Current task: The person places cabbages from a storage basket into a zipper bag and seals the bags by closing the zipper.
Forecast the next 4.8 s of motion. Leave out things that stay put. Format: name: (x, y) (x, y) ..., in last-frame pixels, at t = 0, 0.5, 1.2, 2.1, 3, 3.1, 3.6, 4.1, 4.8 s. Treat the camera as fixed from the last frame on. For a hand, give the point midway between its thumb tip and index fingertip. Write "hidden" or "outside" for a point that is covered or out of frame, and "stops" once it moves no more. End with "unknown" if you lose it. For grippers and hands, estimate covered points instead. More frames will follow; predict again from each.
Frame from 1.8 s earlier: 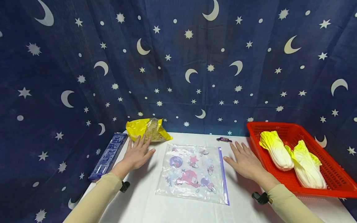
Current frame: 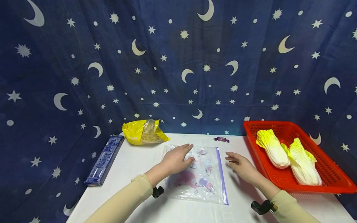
left hand: (194, 152) (209, 159) (222, 168) (221, 168) (213, 161) (212, 161) (212, 161) (210, 162) (200, 159)
right hand: (228, 160) (229, 161) (235, 164) (236, 164) (221, 161) (220, 161) (220, 162) (218, 161) (219, 160)

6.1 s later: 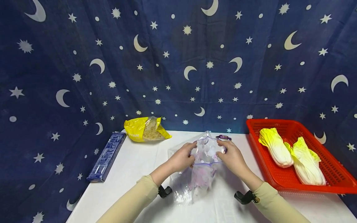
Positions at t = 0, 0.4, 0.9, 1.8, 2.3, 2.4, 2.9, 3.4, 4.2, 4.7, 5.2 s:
right hand: (219, 148) (219, 149) (220, 149) (221, 153) (217, 152) (217, 152) (217, 153) (215, 153) (237, 141) (275, 131) (298, 133)

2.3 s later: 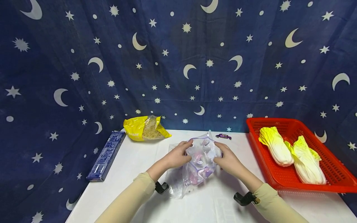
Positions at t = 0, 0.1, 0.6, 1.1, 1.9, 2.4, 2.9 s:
right hand: (217, 151) (217, 151) (217, 152) (215, 153) (237, 140) (276, 130) (298, 132)

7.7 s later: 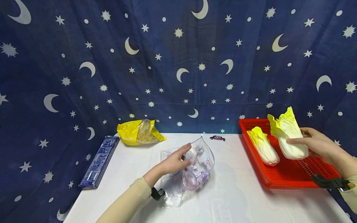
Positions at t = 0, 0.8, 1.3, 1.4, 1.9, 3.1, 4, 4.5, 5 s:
larger napa cabbage with flared leaves: (289, 134) (254, 134) (238, 138) (234, 139) (220, 144) (217, 161) (217, 164) (216, 161) (214, 157)
left hand: (193, 155) (193, 154) (194, 154) (194, 154) (194, 154) (195, 153) (199, 153) (202, 154) (204, 153)
right hand: (297, 136) (260, 135) (245, 141) (241, 142) (227, 146) (220, 164) (220, 166) (216, 159) (215, 154)

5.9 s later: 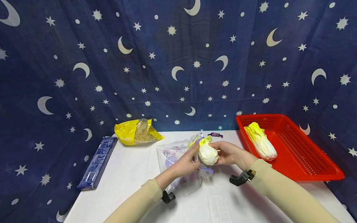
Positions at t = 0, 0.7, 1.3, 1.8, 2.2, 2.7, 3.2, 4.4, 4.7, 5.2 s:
clear printed zipper bag with purple seal: (184, 166) (184, 165) (183, 164) (183, 163) (183, 163) (181, 160) (183, 160) (191, 150) (192, 145) (192, 141)
larger napa cabbage with flared leaves: (207, 152) (205, 154) (203, 155) (201, 156) (200, 157) (198, 159) (197, 158) (193, 140) (193, 131) (194, 125)
left hand: (201, 153) (200, 152) (197, 151) (195, 153) (196, 152) (195, 151) (191, 149) (181, 134) (180, 126) (182, 117)
right hand: (209, 148) (206, 151) (208, 155) (204, 156) (204, 157) (203, 160) (213, 160) (209, 136) (208, 125) (207, 116)

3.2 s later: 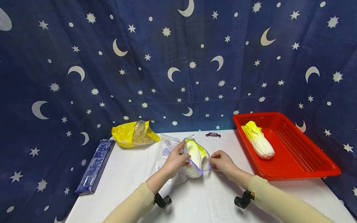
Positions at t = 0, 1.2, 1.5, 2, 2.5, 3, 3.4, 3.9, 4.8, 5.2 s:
clear printed zipper bag with purple seal: (181, 161) (189, 151) (190, 145) (189, 142) (192, 143) (200, 141) (196, 142) (194, 143) (191, 143) (190, 143)
larger napa cabbage with flared leaves: (195, 159) (190, 140) (190, 131) (191, 125) (192, 125) (196, 127) (194, 132) (194, 142) (191, 151) (189, 152)
left hand: (189, 149) (178, 135) (177, 127) (179, 117) (178, 117) (184, 123) (181, 123) (180, 118) (178, 117) (175, 118)
right hand: (211, 160) (206, 136) (205, 125) (203, 117) stops

